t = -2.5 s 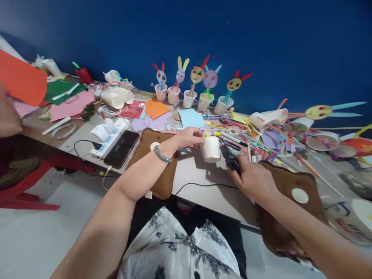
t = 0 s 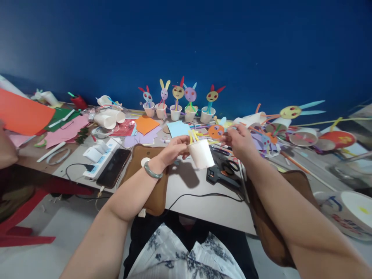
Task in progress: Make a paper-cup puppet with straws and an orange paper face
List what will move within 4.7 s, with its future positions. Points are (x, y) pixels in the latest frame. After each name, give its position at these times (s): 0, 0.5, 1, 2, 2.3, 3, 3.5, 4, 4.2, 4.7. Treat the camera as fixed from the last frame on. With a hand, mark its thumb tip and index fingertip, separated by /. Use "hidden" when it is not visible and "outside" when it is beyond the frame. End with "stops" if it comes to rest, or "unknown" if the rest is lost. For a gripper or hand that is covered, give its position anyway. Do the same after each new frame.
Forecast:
white paper cup with yellow straws: (201, 154) (204, 168) (203, 175) (203, 182) (203, 181) (203, 180) (201, 176) stops
orange paper face with light blue ears: (216, 132) (220, 133) (212, 145) (208, 147) (207, 150) (204, 150) stops
left hand: (187, 151)/(192, 146) (206, 154)/(204, 157) (210, 162)/(200, 164) (210, 167)/(208, 169) (212, 163)/(208, 168) (211, 158)/(196, 165) (209, 155)/(196, 162) (208, 158)/(195, 163) (209, 159)/(196, 164) (207, 156)/(195, 163)
right hand: (222, 126)/(229, 128) (223, 132)/(228, 125) (212, 144)/(217, 141) (209, 146)/(209, 143) (207, 149)/(207, 146) (204, 148)/(206, 147) (201, 152)/(204, 154) (199, 153)/(207, 157) (200, 154)/(207, 157) (200, 154)/(204, 156)

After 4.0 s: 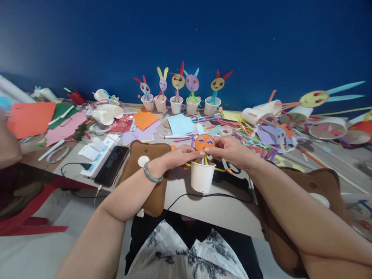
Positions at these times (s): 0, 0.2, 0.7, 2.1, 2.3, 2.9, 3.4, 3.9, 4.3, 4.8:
white paper cup with yellow straws: (202, 177) (202, 177) (202, 176) (201, 171) stops
left hand: (210, 156)/(196, 161) (211, 157)/(196, 162) (209, 154)/(196, 161) (207, 149)/(196, 160) stops
right hand: (200, 150)/(209, 154) (201, 152)/(209, 155) (201, 151)/(206, 153) (205, 148)/(216, 147) (204, 148)/(213, 147) (200, 147)/(202, 147) (201, 145)/(206, 144) (201, 142)/(212, 144) (201, 146)/(207, 145) (201, 147)/(201, 147)

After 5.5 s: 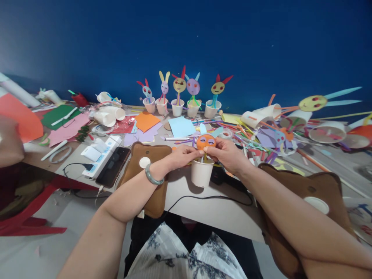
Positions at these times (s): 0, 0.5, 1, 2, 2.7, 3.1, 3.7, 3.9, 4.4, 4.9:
left hand: (207, 152)/(192, 161) (206, 151)/(192, 160) (207, 151)/(191, 160) (209, 152)/(192, 160) (207, 153)/(197, 160) stops
right hand: (203, 149)/(205, 150) (202, 148)/(204, 150) (203, 148)/(205, 150) (204, 148)/(207, 150) (207, 148)/(204, 144) (200, 150)/(198, 146) (199, 151)/(199, 150) (200, 151)/(197, 146) (199, 152)/(197, 148) (200, 152)/(198, 149)

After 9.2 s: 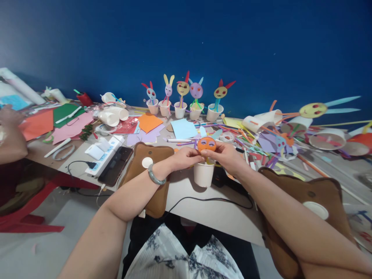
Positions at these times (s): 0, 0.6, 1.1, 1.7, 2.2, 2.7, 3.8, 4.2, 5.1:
orange paper face with light blue ears: (206, 145) (201, 138) (204, 142) (209, 141) (206, 144) (203, 147) (200, 145) (202, 148) (201, 145)
left hand: (206, 157)/(199, 164) (206, 152)/(200, 157) (209, 158)/(201, 161) (208, 152)/(202, 156) (209, 159)/(201, 154) (208, 154)/(205, 152) (208, 152)/(202, 153) (209, 155)/(203, 156) (208, 150)/(202, 151)
right hand: (200, 151)/(199, 149) (211, 136)/(207, 144) (201, 151)/(198, 148) (202, 147)/(200, 147) (200, 152)/(200, 145) (198, 159)/(206, 147) (201, 149)/(206, 150) (204, 146)/(209, 150) (198, 158)/(202, 157)

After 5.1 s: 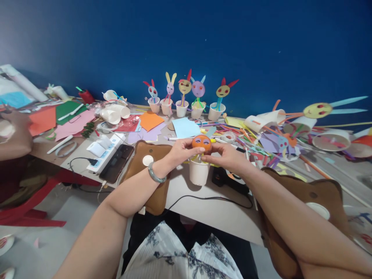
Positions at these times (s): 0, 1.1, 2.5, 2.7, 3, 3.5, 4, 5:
white paper cup with yellow straws: (199, 171) (199, 171) (199, 171) (199, 170) (198, 170) (198, 170) (199, 171) (202, 152)
orange paper face with light blue ears: (202, 144) (200, 145) (199, 144) (198, 143) (200, 143) (200, 143) (198, 143) (212, 132)
left hand: (209, 149)/(203, 150) (208, 150)/(203, 149) (207, 149)/(202, 150) (208, 150)/(202, 150) (208, 151)/(205, 149) (207, 148)/(203, 149) (207, 147)/(200, 149) (210, 159)/(200, 130)
right hand: (199, 156)/(203, 156) (198, 156)/(205, 159) (197, 156)/(204, 159) (197, 156)/(203, 159) (198, 154)/(204, 158) (198, 154)/(204, 158) (197, 155)/(204, 159) (208, 143)/(208, 142)

